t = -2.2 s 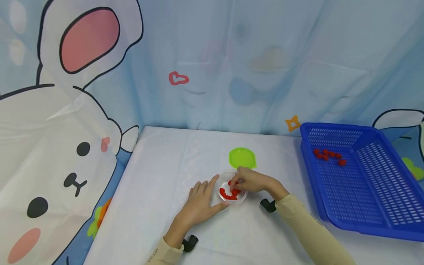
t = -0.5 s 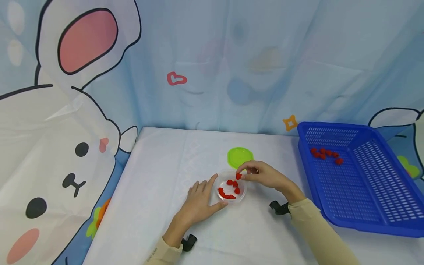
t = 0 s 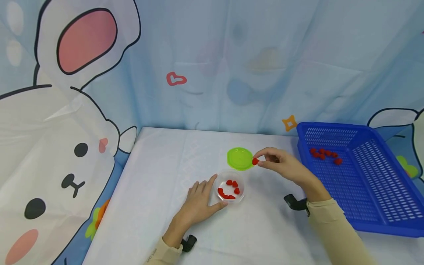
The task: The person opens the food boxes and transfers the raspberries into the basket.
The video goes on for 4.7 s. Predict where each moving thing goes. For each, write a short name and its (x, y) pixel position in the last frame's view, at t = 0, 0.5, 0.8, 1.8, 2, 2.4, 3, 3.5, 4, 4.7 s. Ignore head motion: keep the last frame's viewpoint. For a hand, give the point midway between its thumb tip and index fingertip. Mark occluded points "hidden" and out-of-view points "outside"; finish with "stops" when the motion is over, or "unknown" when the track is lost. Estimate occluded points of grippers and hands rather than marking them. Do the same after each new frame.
red raspberry: (255, 161) (296, 141) (317, 137) (329, 158) stops
right hand: (267, 160) (306, 141) (326, 137) (342, 152) (341, 142) (310, 137) (269, 153) (244, 172) (234, 183) (235, 186)

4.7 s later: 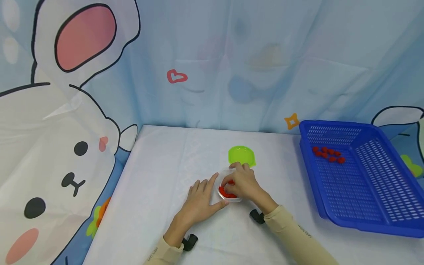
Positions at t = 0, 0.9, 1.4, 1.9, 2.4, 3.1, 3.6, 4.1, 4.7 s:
red raspberry: (222, 189) (223, 184) (229, 181) (236, 177) (250, 168) (312, 140) (332, 142) (330, 152) (330, 153)
right hand: (236, 185) (237, 183) (242, 181) (249, 177) (263, 168) (323, 141) (343, 143) (344, 153) (328, 135)

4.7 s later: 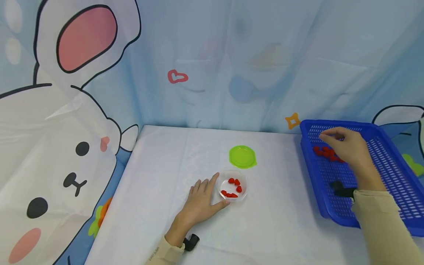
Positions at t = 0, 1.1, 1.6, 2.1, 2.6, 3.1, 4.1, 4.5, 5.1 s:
red raspberry: (235, 195) (235, 195) (235, 195) (235, 195) (235, 195) (233, 196) (233, 192) (232, 184) (234, 177)
right hand: (329, 135) (254, 170) (244, 184) (245, 192) (245, 193) (245, 193) (245, 189) (244, 182) (246, 176)

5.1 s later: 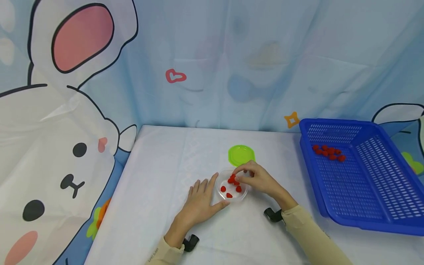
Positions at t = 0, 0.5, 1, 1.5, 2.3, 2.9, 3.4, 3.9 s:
red raspberry: (233, 177) (241, 169) (270, 150) (321, 130) (325, 144) (325, 148) stops
right hand: (246, 175) (253, 169) (283, 149) (330, 130) (337, 143) (335, 133) (314, 130) (277, 146)

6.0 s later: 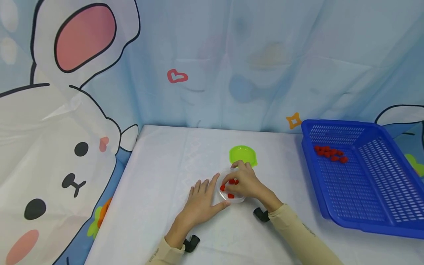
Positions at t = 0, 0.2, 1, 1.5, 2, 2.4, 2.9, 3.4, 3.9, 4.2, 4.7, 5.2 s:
red raspberry: (223, 188) (224, 187) (237, 167) (256, 156) (313, 134) (342, 132) (343, 148) (341, 153) stops
right hand: (236, 185) (236, 184) (249, 168) (268, 157) (324, 135) (350, 131) (355, 147) (354, 147) (335, 132) (313, 135) (277, 150) (251, 169)

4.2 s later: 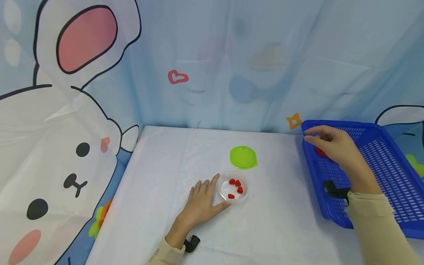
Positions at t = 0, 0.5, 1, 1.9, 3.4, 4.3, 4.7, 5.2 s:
red raspberry: (231, 197) (231, 197) (231, 197) (231, 197) (226, 191) (237, 177) (245, 169) (274, 156)
right hand: (314, 135) (277, 150) (251, 170) (243, 191) (240, 189) (249, 177) (258, 169) (286, 157)

